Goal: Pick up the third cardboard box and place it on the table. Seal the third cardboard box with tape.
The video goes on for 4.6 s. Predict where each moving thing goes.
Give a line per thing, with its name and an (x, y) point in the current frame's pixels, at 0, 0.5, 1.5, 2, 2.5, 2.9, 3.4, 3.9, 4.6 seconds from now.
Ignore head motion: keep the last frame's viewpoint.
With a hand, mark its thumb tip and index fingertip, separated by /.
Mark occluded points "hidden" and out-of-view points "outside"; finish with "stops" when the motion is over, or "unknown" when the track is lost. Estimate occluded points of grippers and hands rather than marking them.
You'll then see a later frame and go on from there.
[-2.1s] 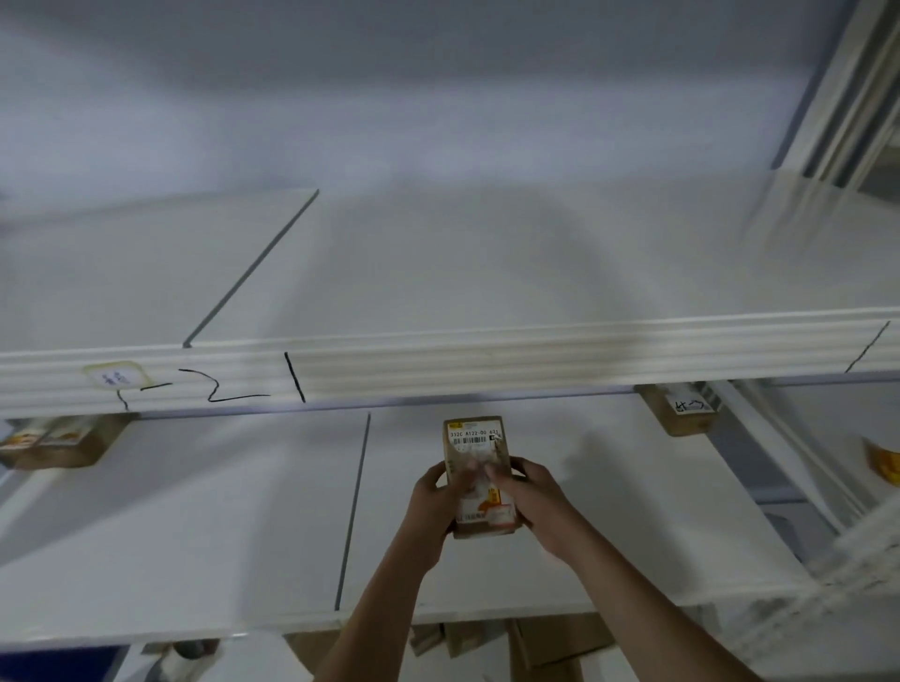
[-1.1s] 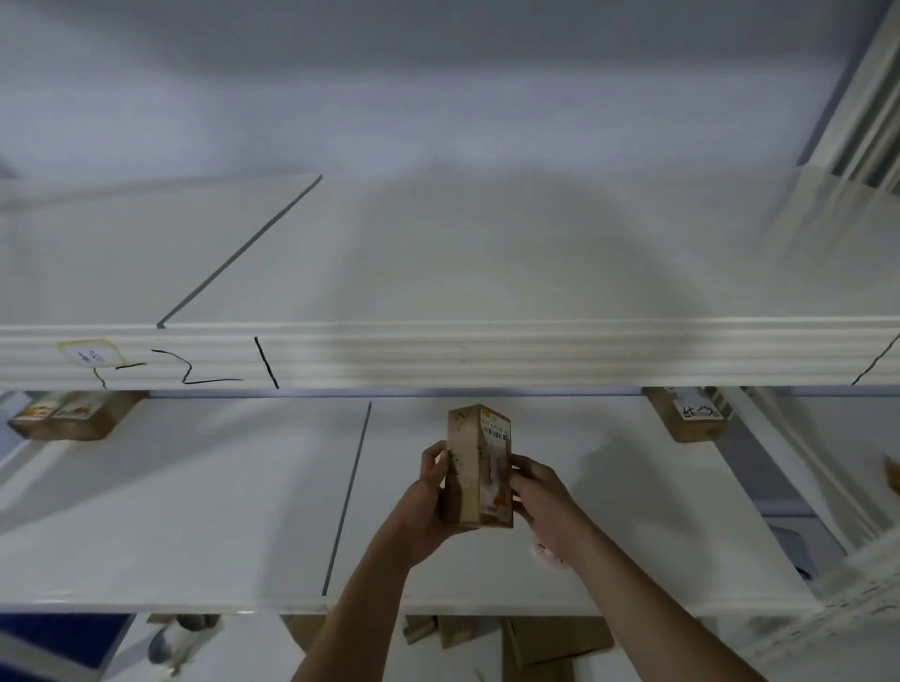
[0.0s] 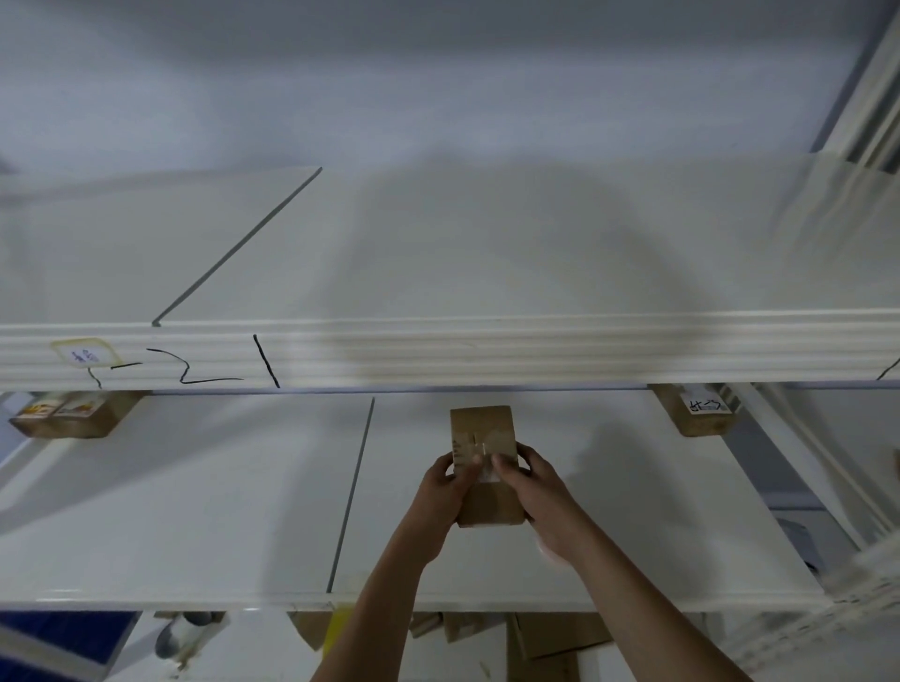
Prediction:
small brown cardboard box: (487, 465) (483, 468) (467, 472) (477, 481) (490, 498) (468, 513) (472, 538) stops
small pink box cutter: (551, 555) (551, 555) (551, 555) (551, 555) (551, 555) (551, 555) (551, 555) (546, 549) (540, 540)
left hand: (483, 458)/(480, 455) (480, 461)/(473, 458) (448, 444)/(456, 445) (470, 473)/(471, 467) (464, 498)/(452, 476) (468, 510)/(459, 500) (456, 529)/(440, 519) (454, 518)/(435, 511) (340, 589)/(321, 598)
right hand: (491, 452)/(495, 442) (489, 453)/(492, 445) (461, 465)/(476, 464) (483, 472)/(476, 479) (483, 488)/(508, 485) (500, 485)/(508, 477) (479, 531)/(491, 541) (506, 519)/(518, 537) (539, 538)/(553, 549)

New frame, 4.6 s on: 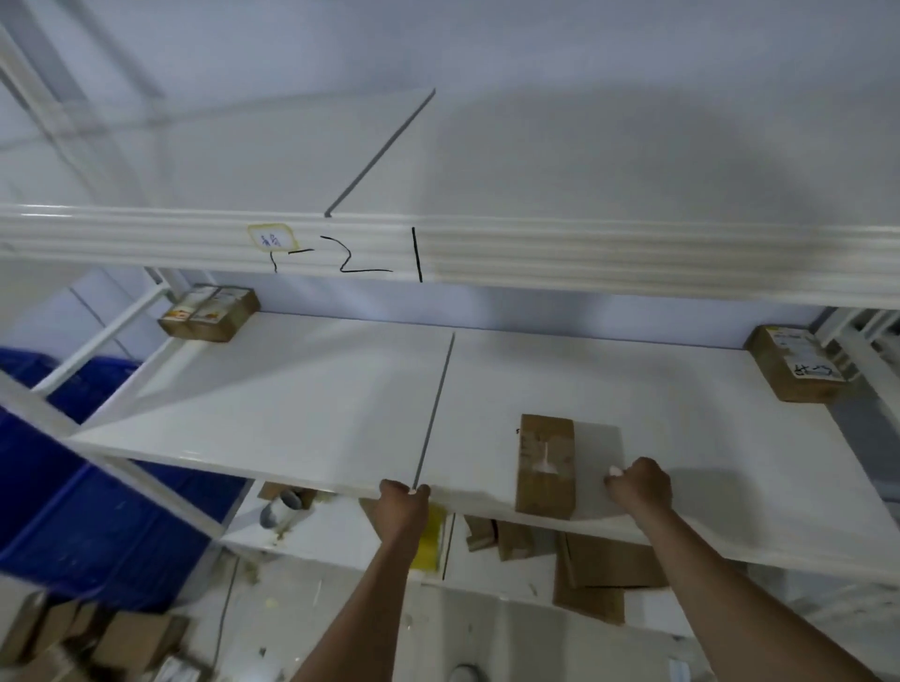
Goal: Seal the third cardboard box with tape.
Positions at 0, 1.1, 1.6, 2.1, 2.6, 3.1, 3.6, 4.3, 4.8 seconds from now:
yellow tape roll: (427, 539) (410, 546) (398, 570) (396, 572) (391, 599) (371, 627) (363, 626) (362, 636) (363, 642)
small pink box cutter: (616, 472) (474, 467) (471, 481) (465, 489) (463, 489) (442, 496) (415, 524) (399, 569) (404, 576)
left hand: (426, 487)/(409, 492) (423, 515)/(412, 521) (420, 525)/(410, 541) (414, 547)/(407, 563) (417, 555)/(404, 577) (406, 571)/(383, 592) (391, 579)/(397, 585) (393, 574)/(397, 588) (399, 584)/(397, 592)
right hand: (612, 474)/(624, 486) (468, 461)/(467, 477) (462, 476)/(458, 492) (457, 485)/(455, 501) (455, 485)/(455, 501) (438, 493)/(435, 512) (413, 528)/(411, 523) (396, 569)/(395, 571) (407, 576)/(412, 585)

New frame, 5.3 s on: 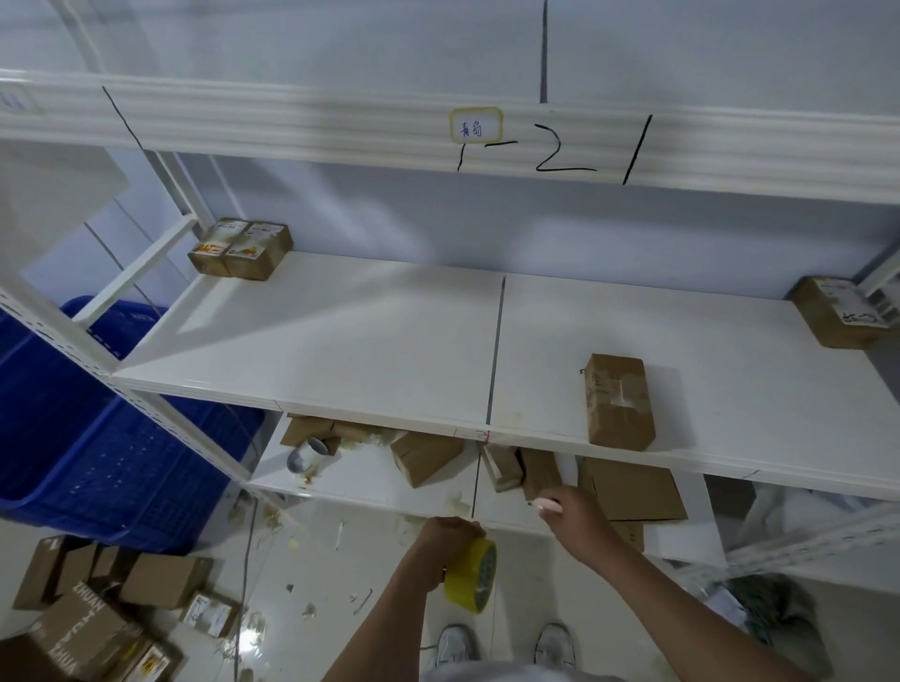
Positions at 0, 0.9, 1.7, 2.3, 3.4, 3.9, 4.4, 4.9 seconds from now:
yellow tape roll: (471, 572) (628, 487) (585, 468) (463, 455) (434, 462) (434, 455) (434, 449) (438, 447)
small pink box cutter: (547, 505) (708, 433) stops
left hand: (482, 527)/(483, 532) (619, 452)/(627, 455) (573, 430)/(585, 434) (466, 420)/(475, 424) (446, 422)/(430, 443) (445, 423)/(431, 442) (420, 408)/(412, 431) (499, 452)/(500, 454)
right hand: (540, 511)/(536, 512) (706, 433)/(710, 439) (586, 408)/(587, 399) (477, 421)/(476, 421) (462, 401)/(451, 400) (455, 406)/(451, 407) (470, 385)/(477, 386) (529, 457)/(531, 456)

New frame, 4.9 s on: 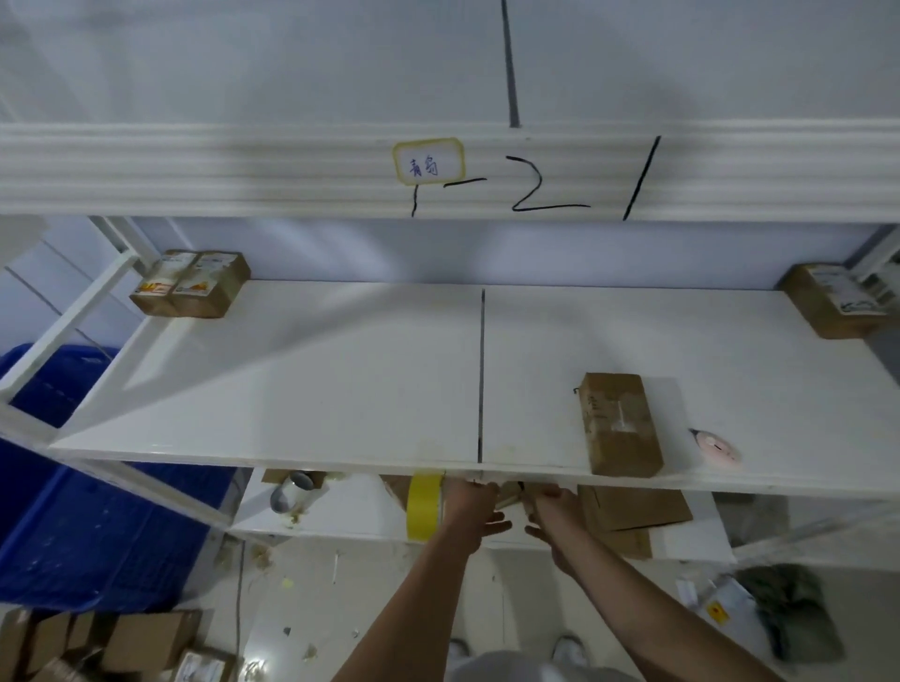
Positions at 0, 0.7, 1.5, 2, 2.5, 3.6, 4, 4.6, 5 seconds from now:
left hand: (495, 493)/(496, 495) (492, 494)/(492, 488) (511, 510)/(512, 515) (500, 467)/(495, 489) (506, 468)/(503, 465) (500, 460)/(499, 462) (503, 457)/(510, 464) (496, 411)/(496, 408) (543, 424)/(541, 424)
right hand: (528, 494)/(530, 490) (497, 493)/(495, 490) (514, 507)/(516, 513) (530, 506)/(523, 499) (503, 470)/(512, 480) (503, 456)/(505, 475) (501, 460)/(498, 473) (523, 440)/(515, 449) (558, 451)/(555, 450)

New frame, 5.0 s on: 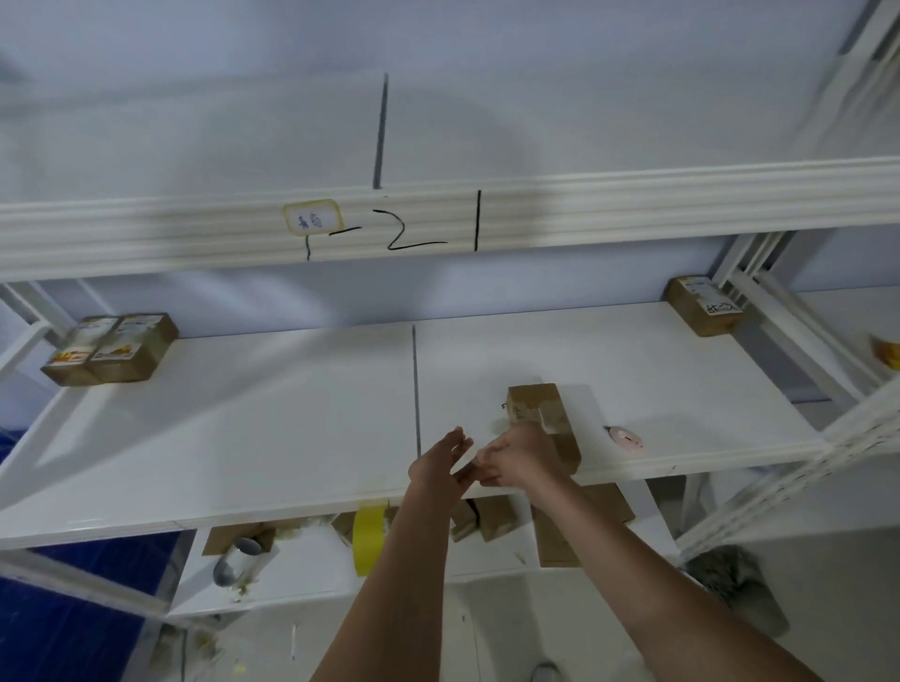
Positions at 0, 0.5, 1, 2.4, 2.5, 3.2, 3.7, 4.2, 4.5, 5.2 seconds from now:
left hand: (470, 438)/(469, 438) (488, 415)/(479, 417) (521, 414)/(516, 415) (508, 418)/(499, 426) (508, 418)/(499, 427) (504, 420)/(493, 433) (505, 430)/(493, 444) (515, 439)/(498, 452) (515, 436)/(501, 451) (516, 427)/(510, 449)
right hand: (484, 459)/(482, 459) (539, 435)/(543, 428) (589, 412)/(583, 407) (585, 413)/(583, 412) (587, 414)/(584, 412) (583, 414)/(588, 412) (585, 421)/(586, 418) (573, 429)/(578, 430) (565, 438)/(569, 435) (578, 430)/(583, 427)

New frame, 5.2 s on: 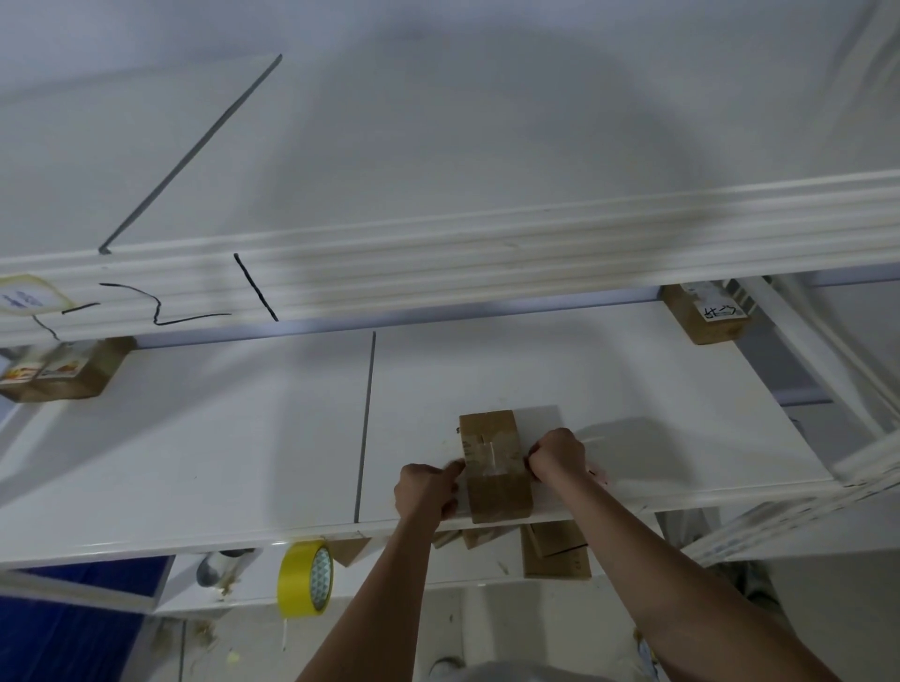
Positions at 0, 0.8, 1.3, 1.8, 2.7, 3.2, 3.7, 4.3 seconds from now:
left hand: (463, 458)/(456, 484) (464, 456)/(460, 459) (465, 457)/(463, 459) (473, 454)/(466, 457) (474, 440)/(460, 457) (467, 435)/(463, 463) (468, 461)/(460, 469) (483, 478)/(479, 482)
right hand: (537, 461)/(539, 460) (523, 445)/(526, 439) (518, 440)/(524, 436) (507, 452)/(519, 450) (494, 435)/(522, 444) (490, 421)/(524, 449) (521, 456)/(529, 453) (506, 479)/(502, 463)

